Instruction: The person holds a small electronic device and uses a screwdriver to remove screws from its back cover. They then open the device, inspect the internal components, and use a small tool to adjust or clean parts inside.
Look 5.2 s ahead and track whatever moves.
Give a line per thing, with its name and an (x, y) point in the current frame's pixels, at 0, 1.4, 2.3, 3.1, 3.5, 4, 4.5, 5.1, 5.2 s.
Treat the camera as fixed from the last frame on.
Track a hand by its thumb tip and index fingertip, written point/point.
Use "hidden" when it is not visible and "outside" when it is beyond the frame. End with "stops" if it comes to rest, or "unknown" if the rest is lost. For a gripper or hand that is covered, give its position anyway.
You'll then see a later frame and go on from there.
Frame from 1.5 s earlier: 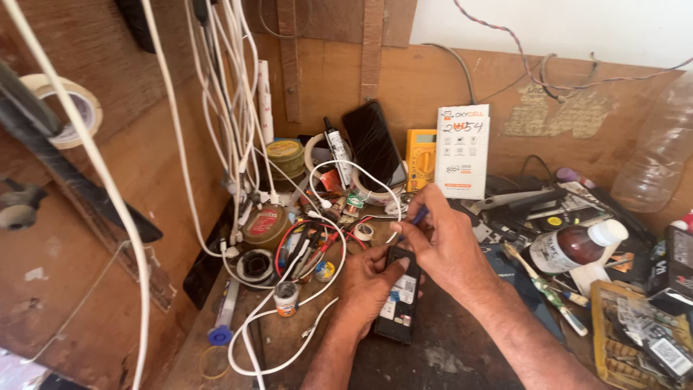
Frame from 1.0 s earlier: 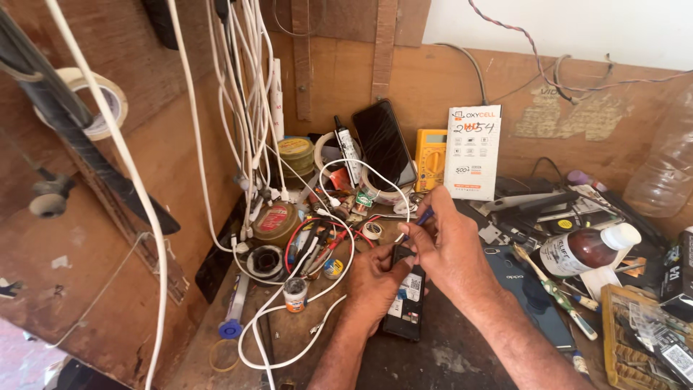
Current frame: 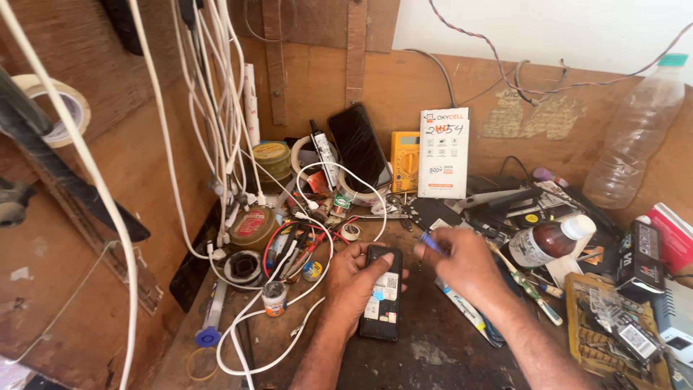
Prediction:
small black phone with white stickers: (381, 294) (382, 308) stops
blue precision screwdriver: (432, 244) (318, 255) (373, 252) (354, 260) (379, 260) (378, 257) (387, 263) (383, 262) (383, 257)
small jar with orange and white label: (275, 299) (277, 293) (346, 257) (346, 266) (353, 255) stops
blue flux syringe tube: (213, 314) (204, 332) (201, 312) stops
looped white charging cable: (249, 372) (303, 320) (243, 368) stops
left hand: (389, 256)/(387, 250) (289, 302)/(264, 280) (350, 269)/(346, 242) (342, 274)/(353, 244) (356, 267)/(342, 236) (372, 267)/(352, 238) (366, 271)/(358, 237) (363, 275)/(355, 248) (363, 269)/(355, 240)
right hand: (423, 253)/(430, 253) (305, 278)/(311, 252) (352, 261)/(346, 239) (370, 271)/(352, 251) (358, 273)/(351, 226) (368, 273)/(363, 235) (360, 274)/(364, 240) (355, 283)/(355, 251) (355, 276)/(353, 239)

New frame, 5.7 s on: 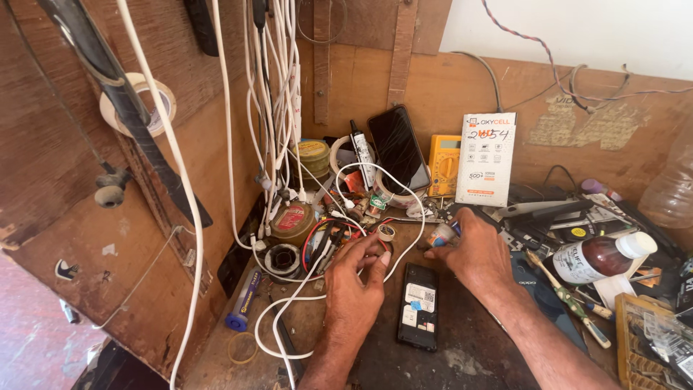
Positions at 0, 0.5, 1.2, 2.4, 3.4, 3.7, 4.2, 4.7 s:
blue precision screwdriver: (457, 227) (443, 225) (409, 229) (449, 224) (483, 250) (483, 249) (473, 239) (387, 258)
small round blue tin with yellow label: (440, 241) (432, 221) hidden (435, 225) stops
small roll of white tape: (386, 232) (386, 232) (386, 232) (386, 232) (386, 232) (378, 234) (365, 237) (352, 241)
left hand: (384, 260)/(378, 232) (383, 262)/(383, 244) (383, 258)/(384, 246) (245, 351)/(238, 351) (428, 242)/(432, 237) (386, 237)/(368, 224) (379, 240)/(381, 228) (346, 247)/(337, 240)
right hand: (429, 253)/(454, 225) (436, 240)/(444, 218) (395, 240)/(405, 233) (428, 232)/(434, 234) (471, 268)/(474, 261) (466, 261)/(468, 256) (449, 236)/(450, 229) (358, 271)/(352, 234)

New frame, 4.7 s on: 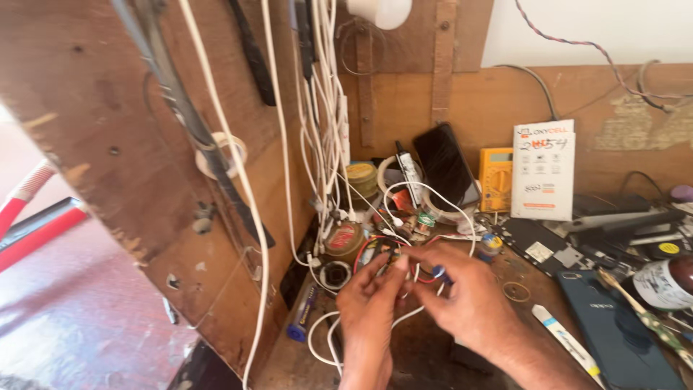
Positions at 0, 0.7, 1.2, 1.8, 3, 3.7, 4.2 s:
small black phone with white stickers: (472, 355) (472, 355) (472, 355) (472, 355) (483, 313) (479, 338) (426, 290)
blue precision screwdriver: (442, 275) (317, 249) (310, 252) (498, 275) (546, 324) (536, 279) (546, 263)
small roll of white tape: (405, 258) (259, 247) (255, 248) (252, 253) stops
left hand: (399, 264)/(391, 257) (290, 323)/(313, 306) (307, 322)/(317, 302) (394, 311)/(393, 295) (457, 279)/(447, 280) (491, 326)/(495, 326) (427, 274)/(426, 262)
right hand: (412, 288)/(404, 251) (260, 260)/(267, 247) (250, 266)/(264, 251) (475, 269)/(470, 255) (515, 316)/(516, 322) (501, 290)/(502, 286) (520, 269)/(522, 268)

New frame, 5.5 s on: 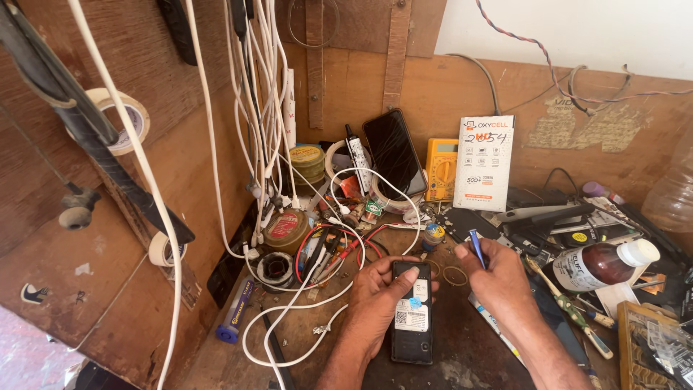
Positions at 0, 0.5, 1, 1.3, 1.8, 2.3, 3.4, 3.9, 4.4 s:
blue precision screwdriver: (478, 249) (461, 255) (449, 255) (447, 257) (456, 255) (455, 248) (444, 252) (438, 243) (436, 247)
right hand: (460, 250)/(459, 258) (442, 259)/(436, 264) (429, 258)/(424, 261) (427, 261)/(423, 265) (436, 262)/(431, 259) (456, 247)/(452, 237) (434, 248)/(449, 243) (423, 247)/(441, 234) (422, 250)/(435, 233)

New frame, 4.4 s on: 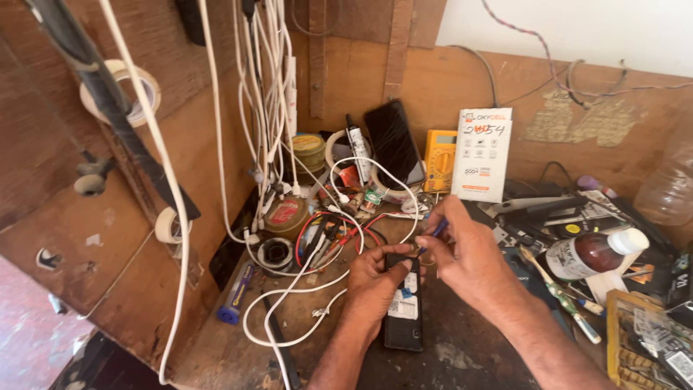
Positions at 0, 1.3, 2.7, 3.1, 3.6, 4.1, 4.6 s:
right hand: (419, 238)/(432, 221) (425, 243)/(436, 231) (426, 242)/(435, 231) (423, 242)/(441, 232) (423, 241)/(437, 231) (425, 241)/(437, 230) (426, 239)/(446, 231)

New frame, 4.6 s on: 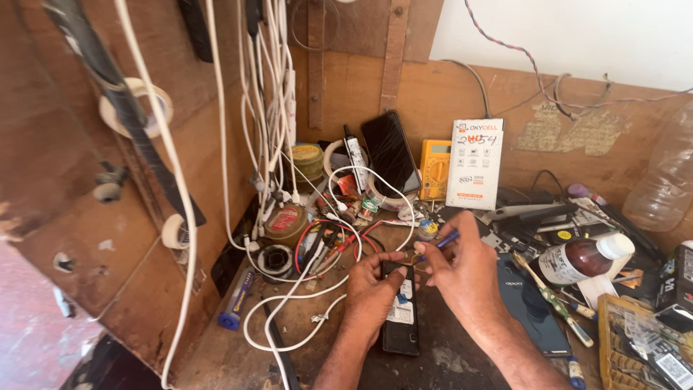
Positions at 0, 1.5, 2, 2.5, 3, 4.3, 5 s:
small black phone with white stickers: (400, 307) (399, 298) (399, 299) (408, 307) stops
blue precision screwdriver: (440, 244) (491, 250) (463, 266) (461, 267) (462, 264) (443, 238) (448, 247)
left hand: (404, 270)/(404, 257) (400, 256)/(412, 261) (401, 258)/(413, 262) (414, 265)/(422, 270) (421, 269)/(427, 272) (424, 274)/(430, 277) (420, 275)/(425, 264)
right hand: (423, 246)/(442, 238) (476, 253)/(482, 261) (450, 274)/(457, 269) (445, 278)/(455, 270) (451, 269)/(457, 264) (437, 240)/(427, 238) (454, 244)/(454, 238)

